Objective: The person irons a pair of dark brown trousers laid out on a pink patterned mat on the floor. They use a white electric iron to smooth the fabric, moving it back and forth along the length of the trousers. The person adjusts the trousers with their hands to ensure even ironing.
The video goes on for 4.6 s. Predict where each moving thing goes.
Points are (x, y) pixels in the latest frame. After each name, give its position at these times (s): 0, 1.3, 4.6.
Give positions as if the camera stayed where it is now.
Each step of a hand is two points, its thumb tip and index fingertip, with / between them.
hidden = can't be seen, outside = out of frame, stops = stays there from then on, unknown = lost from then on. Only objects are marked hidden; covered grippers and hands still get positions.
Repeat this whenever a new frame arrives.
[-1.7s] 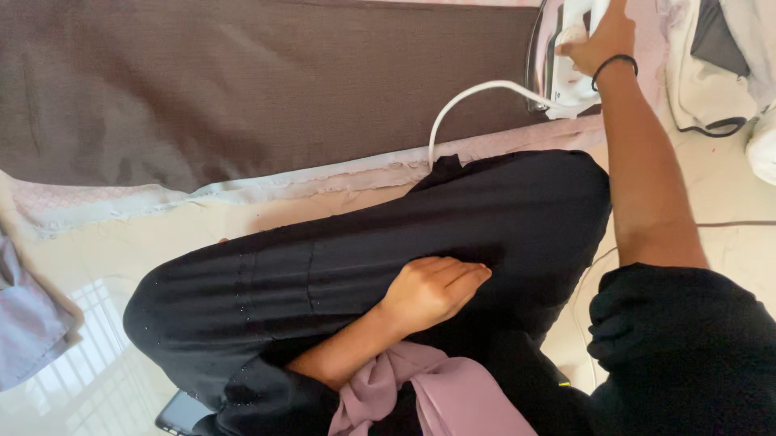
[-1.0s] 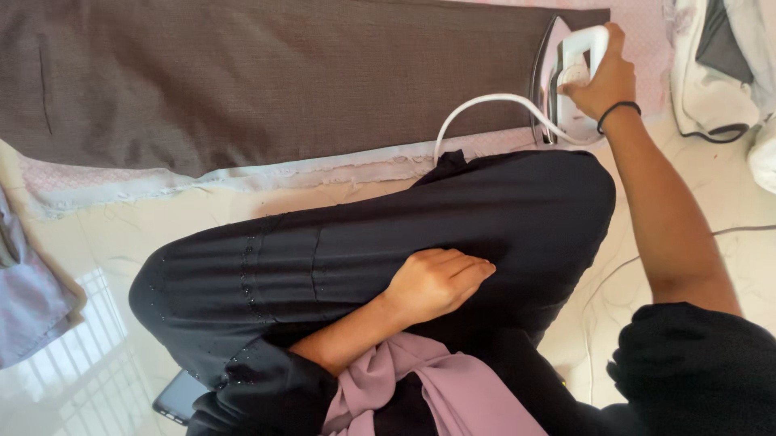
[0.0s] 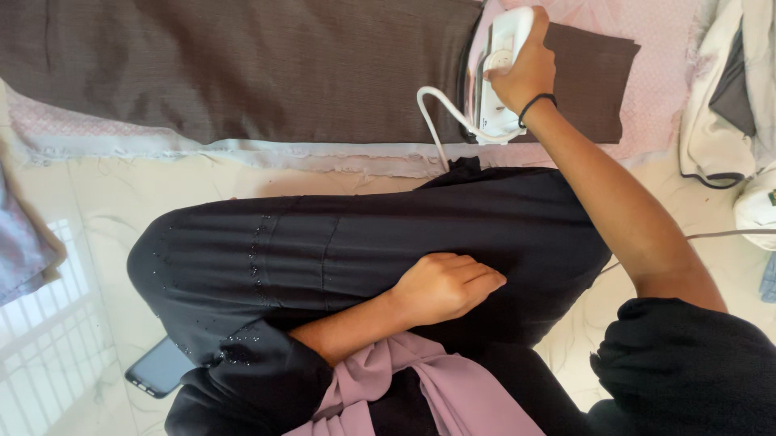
white electric iron: (498, 75) (436, 81) (345, 102)
left hand: (493, 289)/(498, 282) (413, 178)/(408, 151) outside
right hand: (488, 74)/(535, 8) (433, 88)/(445, 11) (357, 122)/(343, 51)

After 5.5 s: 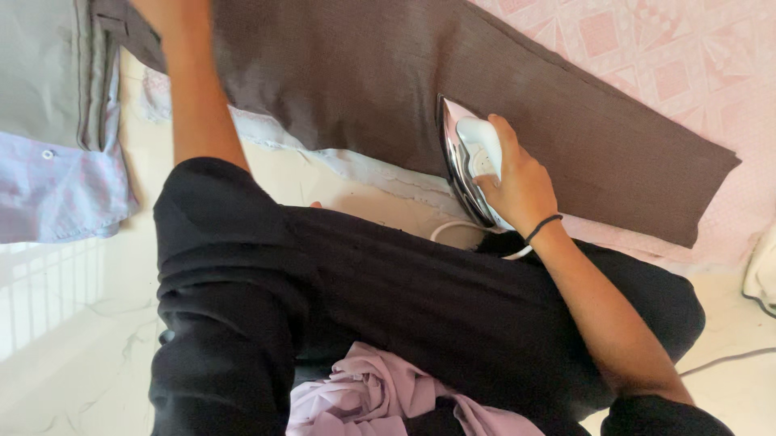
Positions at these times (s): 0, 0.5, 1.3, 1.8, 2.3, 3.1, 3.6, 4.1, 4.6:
white electric iron: (474, 160) (458, 120) (377, 113) (342, 61) (344, 87) (440, 98) (470, 104) (513, 108) (532, 161)
right hand: (478, 180)/(495, 116) (468, 136)/(471, 65) (389, 127)/(381, 52) (350, 74)/outside (342, 90)/(350, 12) (440, 71)/(472, 32) (466, 108)/(513, 42) (511, 109)/(565, 48) (527, 165)/(585, 117)

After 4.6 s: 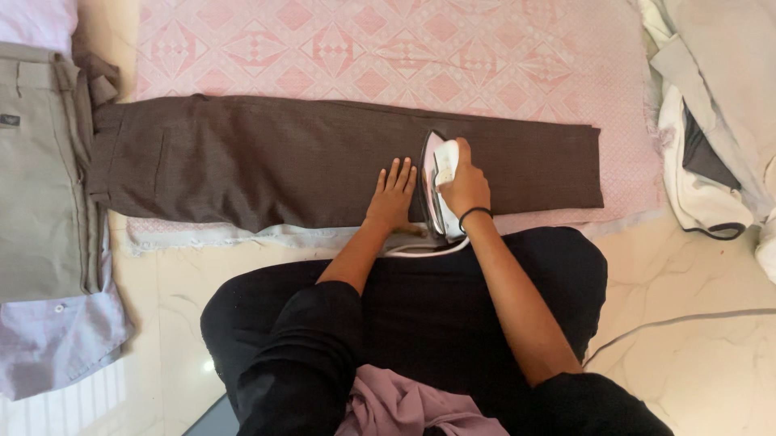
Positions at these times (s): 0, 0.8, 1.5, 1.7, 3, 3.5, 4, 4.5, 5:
white electric iron: (443, 184) (501, 160) (567, 160) (558, 174) (380, 190) (332, 178) (298, 146) (291, 152) (326, 199)
left hand: (422, 237)/(411, 167) (441, 209)/(432, 171) (437, 208)/(430, 169) (433, 201)/(422, 163) (311, 146)/(282, 116) (230, 122)/(215, 116) (179, 124)/(189, 116) stops
right hand: (441, 188)/(462, 138) (498, 162)/(523, 112) (562, 162)/(598, 119) (552, 175)/(588, 132) (384, 198)/(380, 145) (341, 185)/(326, 130) (304, 151)/(286, 95) (297, 154)/(283, 102) (335, 212)/(324, 160)

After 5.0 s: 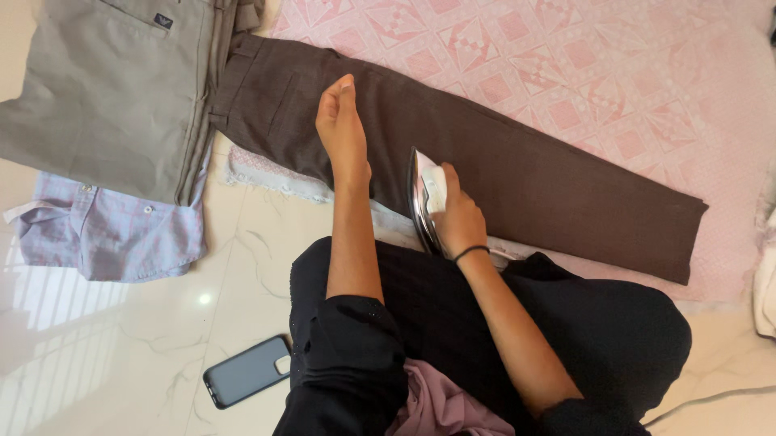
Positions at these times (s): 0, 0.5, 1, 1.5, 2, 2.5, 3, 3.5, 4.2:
white electric iron: (430, 197) (456, 143) (501, 170) (534, 201) (598, 225) (661, 258) (662, 252) (639, 234) (552, 211)
left hand: (344, 85)/(352, 79) (359, 90)/(363, 85) (400, 113)/(368, 89) (430, 149)/(410, 124) (430, 155)/(411, 132) (432, 157)/(414, 132) (433, 153)/(413, 127) (431, 151)/(408, 124) (373, 136)/(346, 106)
right hand: (433, 212)/(445, 159) (459, 133)/(484, 89) (497, 172)/(531, 126) (530, 203)/(570, 161) (592, 227)/(642, 193) (651, 260)/(713, 232) (653, 247)/(710, 228) (631, 230)/(689, 205) (546, 210)/(591, 172)

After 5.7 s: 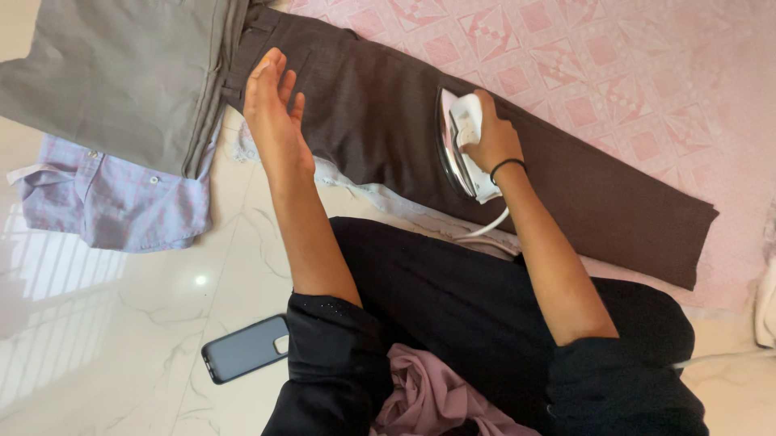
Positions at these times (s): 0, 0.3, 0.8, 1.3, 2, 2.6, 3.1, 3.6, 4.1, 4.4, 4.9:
white electric iron: (466, 143) (450, 169) (401, 127) (407, 201) (490, 141) (621, 172) (717, 171) stops
dark brown trousers: (418, 131) (418, 131) (418, 131) (418, 131) (418, 131) (418, 131) (418, 131) (421, 137) (435, 130) (454, 135) (438, 130)
left hand: (263, 66)/(272, 50) (252, 64)/(262, 45) (252, 59)/(262, 42) (241, 61)/(251, 39) (265, 60)/(274, 42) (296, 46)/(296, 46) (357, 72)/(349, 63) (371, 94)/(356, 80) (424, 149)/(424, 116) (446, 176)/(450, 149) (451, 173)/(430, 165)
right hand: (463, 151)/(478, 91) (455, 181)/(463, 123) (408, 131)/(416, 68) (428, 219)/(423, 167) (484, 148)/(500, 89) (606, 179)/(641, 131) (609, 160)/(610, 132) (565, 194)/(569, 183) (557, 221)/(556, 214) (570, 221)/(568, 219) (458, 287)/(458, 283)

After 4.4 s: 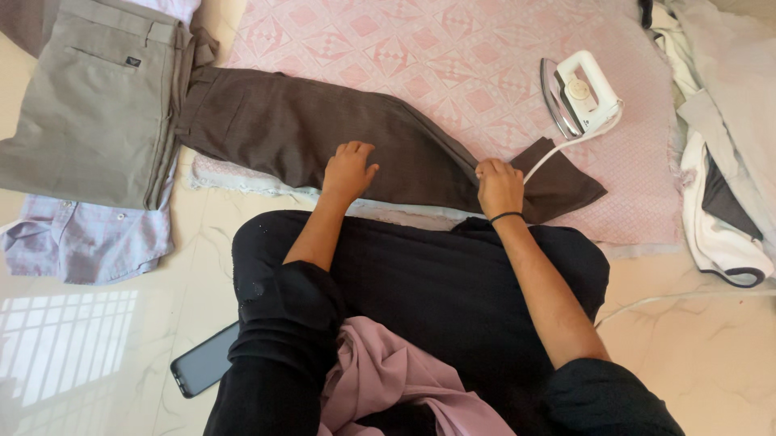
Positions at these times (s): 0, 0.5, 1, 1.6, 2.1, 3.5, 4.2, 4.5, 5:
dark brown trousers: (388, 148) (378, 150) (367, 160) (341, 123) (318, 139) (311, 139) (332, 133) (326, 148) (334, 153)
left hand: (376, 168)/(371, 147) (380, 165)/(369, 169) (333, 146)/(339, 145) (278, 135)/(276, 127) (388, 178)/(393, 173) (290, 129)/(295, 137) (256, 114)/(247, 109) (253, 130)/(230, 158) (232, 151)/(213, 152)
right hand: (481, 171)/(479, 170) (396, 237)/(395, 235) (471, 191)/(485, 161) (514, 66)/(520, 55) (397, 203)/(397, 160) (396, 271)/(383, 230) (494, 193)/(490, 169) (522, 192)/(539, 189) (522, 173)/(520, 168)

